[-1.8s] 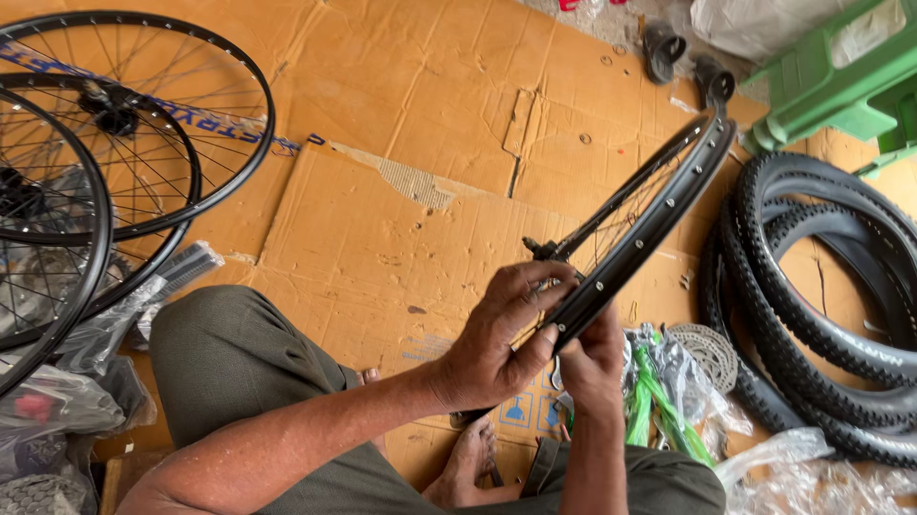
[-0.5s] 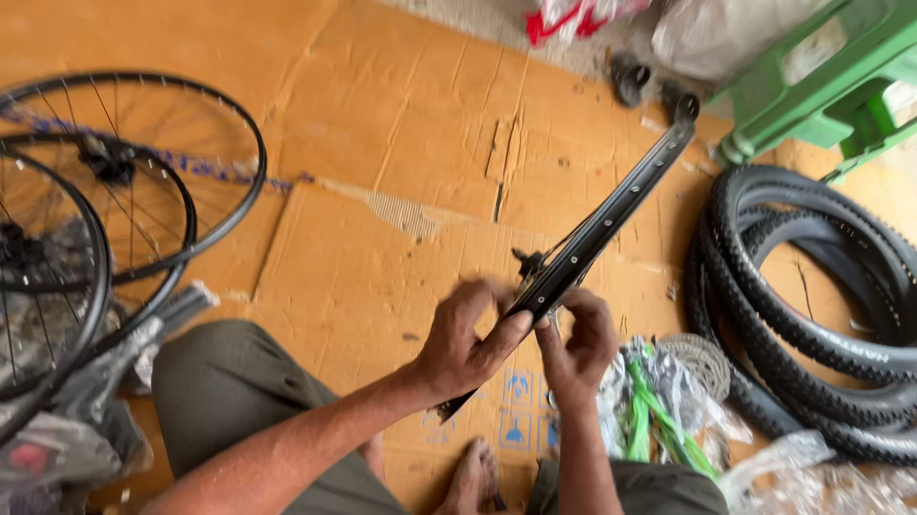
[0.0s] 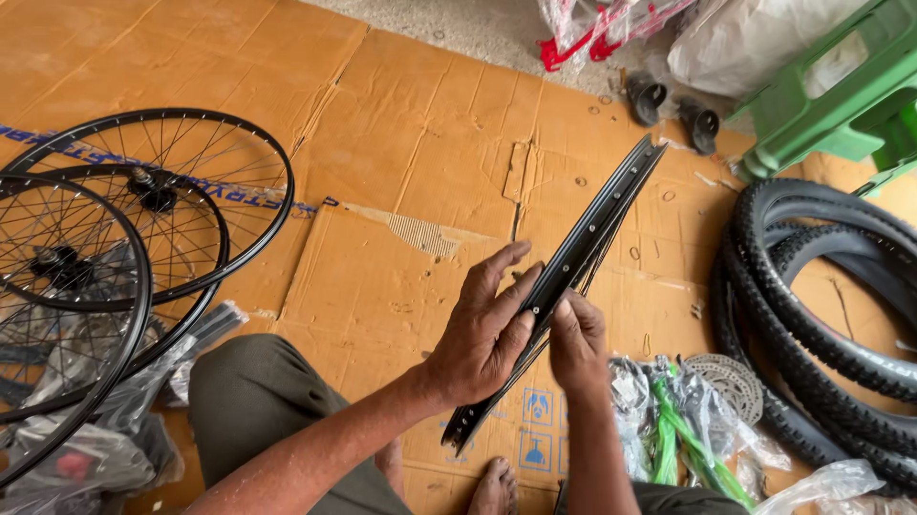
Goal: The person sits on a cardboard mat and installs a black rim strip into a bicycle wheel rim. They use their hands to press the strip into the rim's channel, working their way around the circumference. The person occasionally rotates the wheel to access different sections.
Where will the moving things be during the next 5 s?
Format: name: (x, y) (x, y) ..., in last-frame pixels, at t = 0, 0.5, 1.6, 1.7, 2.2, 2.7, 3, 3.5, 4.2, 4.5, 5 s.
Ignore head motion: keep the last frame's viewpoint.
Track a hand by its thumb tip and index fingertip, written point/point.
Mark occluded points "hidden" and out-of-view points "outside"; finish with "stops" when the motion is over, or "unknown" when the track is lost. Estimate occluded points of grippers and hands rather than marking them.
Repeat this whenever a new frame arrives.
left hand: (528, 316)/(537, 266) (523, 301)/(534, 263) (523, 314)/(538, 275) (522, 313)/(538, 277) (524, 320)/(540, 304) (530, 320)/(546, 280) (535, 320)/(548, 280) (524, 320)/(537, 280) stops
right hand: (562, 310)/(549, 297) (546, 316)/(551, 312) (537, 321)/(541, 305) (513, 308)/(519, 300) (515, 338)/(513, 306) (553, 326)/(536, 303) (529, 329)/(530, 299) (514, 325)/(518, 308) (516, 300)/(520, 303) (536, 320)/(543, 307) (539, 328)/(544, 297)

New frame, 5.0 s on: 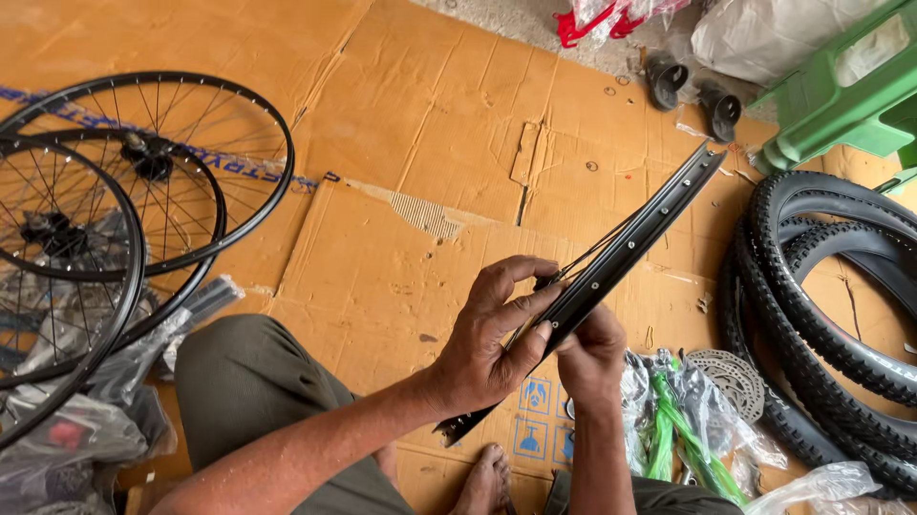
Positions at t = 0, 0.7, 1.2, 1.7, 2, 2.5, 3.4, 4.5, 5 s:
right hand: (555, 330)/(562, 299) (559, 351)/(572, 342) (549, 336)/(570, 305) (554, 348)/(570, 347) (546, 368)/(561, 320) (551, 345)/(571, 319) (554, 357)/(561, 335) (560, 305)/(568, 295) (594, 370)/(597, 341)

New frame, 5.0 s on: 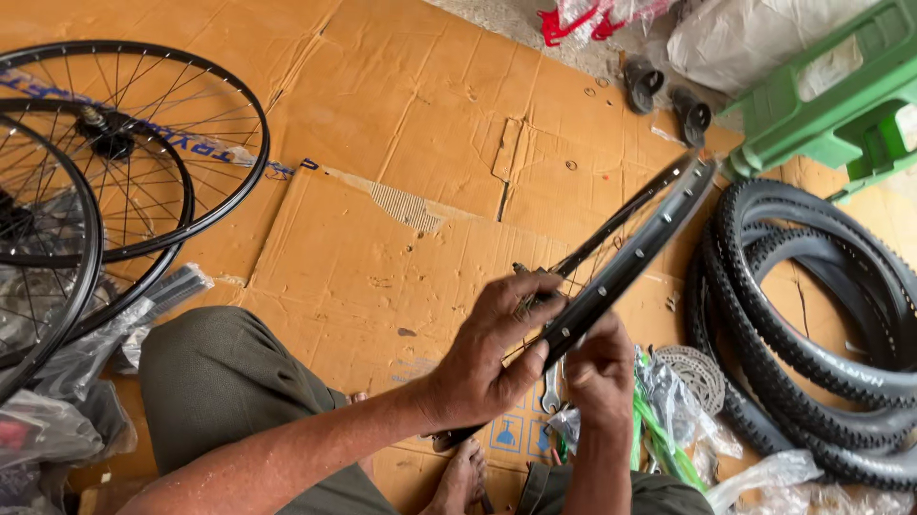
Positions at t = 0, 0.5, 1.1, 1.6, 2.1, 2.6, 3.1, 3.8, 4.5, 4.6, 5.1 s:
left hand: (548, 348)/(562, 302) (532, 334)/(541, 314) (526, 339)/(543, 300) (532, 337)/(547, 301) (531, 346)/(550, 306) (530, 343)/(546, 306) (529, 354)/(553, 321) (544, 337)/(533, 311) (527, 341)/(554, 295) (523, 339)/(547, 296) (528, 341)/(542, 301)
right hand: (583, 375)/(584, 347) (567, 337)/(590, 321) (506, 338)/(514, 316) (541, 374)/(535, 323) (549, 324)/(535, 313) (535, 357)/(527, 332) (513, 345)/(519, 297) (530, 364)/(548, 350) (559, 327)/(539, 322) (561, 335)/(539, 326) (529, 329)/(546, 336)

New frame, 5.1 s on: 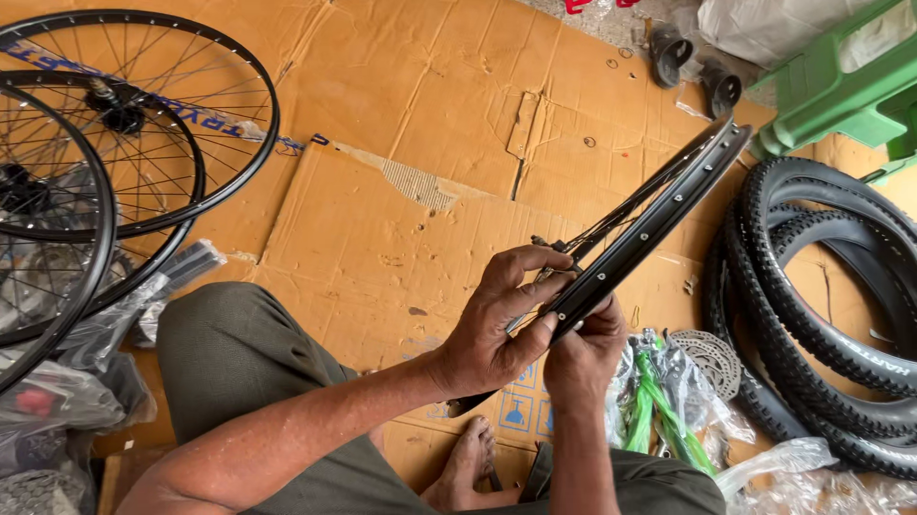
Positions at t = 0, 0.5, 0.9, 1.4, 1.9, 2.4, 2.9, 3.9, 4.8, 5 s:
black spoked bicycle wheel: (592, 269) (591, 275) (602, 263) (582, 282) (601, 267) (645, 273) (622, 272) (616, 287) (605, 297) (612, 299)
small silver spoke wrench: hidden hidden hidden hidden (567, 274) hidden hidden hidden (614, 288) hidden
left hand: (554, 320)/(570, 279) (553, 322)/(572, 279) (549, 308)/(558, 291) (553, 314)/(577, 263) (564, 275)/(550, 254) (645, 276)/(635, 260) (645, 261)/(632, 201) (600, 311)/(600, 280) (575, 317)/(594, 285) (579, 318)/(598, 285)
right hand: (550, 307)/(568, 314) (541, 313)/(552, 298) (585, 284)/(587, 256) (569, 300)/(558, 286) (563, 287)/(576, 270) (648, 291)/(643, 253) (627, 267)/(621, 240) (592, 316)/(574, 270) (587, 283)/(578, 264) (610, 289)/(617, 268)

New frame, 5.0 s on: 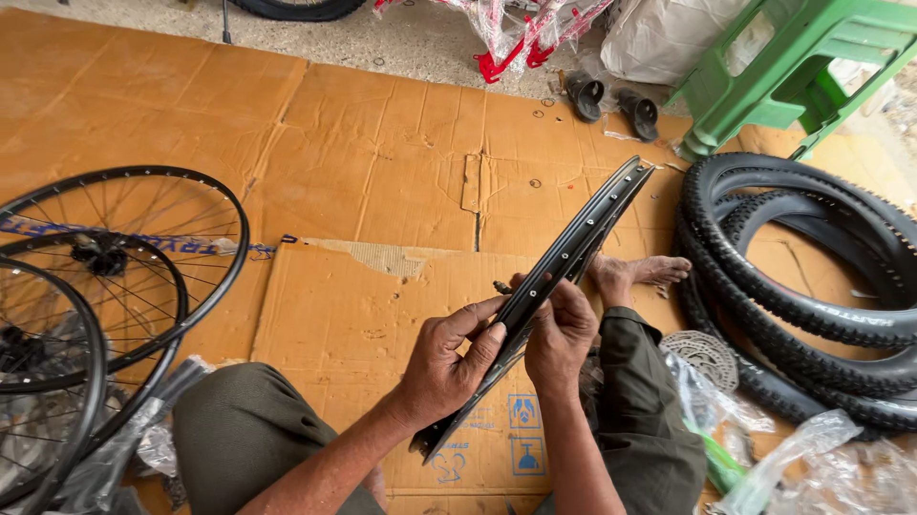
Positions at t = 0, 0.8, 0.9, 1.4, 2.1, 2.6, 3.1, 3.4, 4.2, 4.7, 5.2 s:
black spoked bicycle wheel: (536, 306) (522, 296) (517, 295) (511, 293) (506, 288) (518, 283) (505, 282) (508, 278) (516, 285) (530, 298) (511, 302)
small silver spoke wrench: hidden hidden hidden (534, 336) (498, 323) (481, 317) (473, 319) (472, 313) (473, 329) (492, 346) (504, 341)
left hand: (503, 328)/(515, 296) (488, 331)/(500, 289) (487, 330)/(498, 290) (480, 327)/(488, 291) (470, 316)/(476, 280) (469, 312)/(474, 283) (418, 301)/(430, 282) (421, 310)/(432, 288) (461, 314)/(469, 288) (488, 331)/(492, 301) (480, 330)/(485, 299)
right hand: (537, 298)/(539, 279) (549, 314)/(528, 304) (544, 320)/(525, 308) (504, 323)/(504, 316) (494, 333)/(505, 308) (492, 316)/(471, 312) (455, 334)/(472, 299) (486, 313)/(470, 302) (480, 356)/(481, 327) (472, 324)/(492, 310) (486, 351)/(503, 330)

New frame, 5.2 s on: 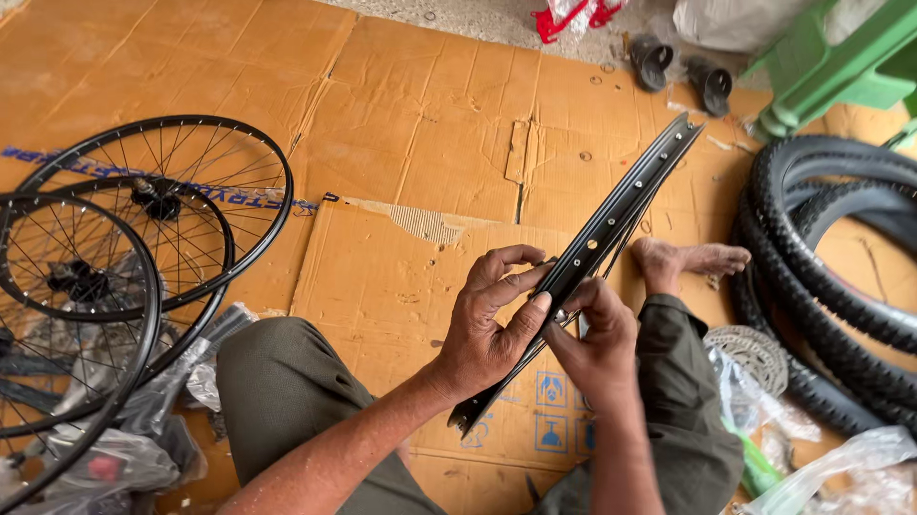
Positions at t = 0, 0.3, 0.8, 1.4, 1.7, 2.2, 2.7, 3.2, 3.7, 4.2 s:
black spoked bicycle wheel: (577, 276) (573, 271) (567, 269) (583, 269) (595, 275) (594, 271) (586, 271) (578, 274) (580, 263) (594, 255)
small silver spoke wrench: (562, 315) (579, 283) hidden hidden hidden hidden (581, 297) hidden hidden hidden
left hand: (546, 301)/(554, 270) (540, 296)/(545, 276) (532, 305)/(550, 255) (542, 304)/(537, 276) (562, 311)/(560, 271) (555, 295)/(544, 265) (547, 294)/(550, 277) (535, 320)/(554, 270) (536, 319)/(552, 278) (557, 304)/(556, 277)
right hand: (542, 322)/(562, 304) (560, 299)/(581, 292) (561, 298)/(546, 282) (538, 310)/(543, 283) (524, 306)/(537, 280) (535, 284)/(550, 277) (562, 309)/(587, 290) (568, 319)/(555, 302) (560, 324)/(563, 293) (556, 318)/(568, 317)

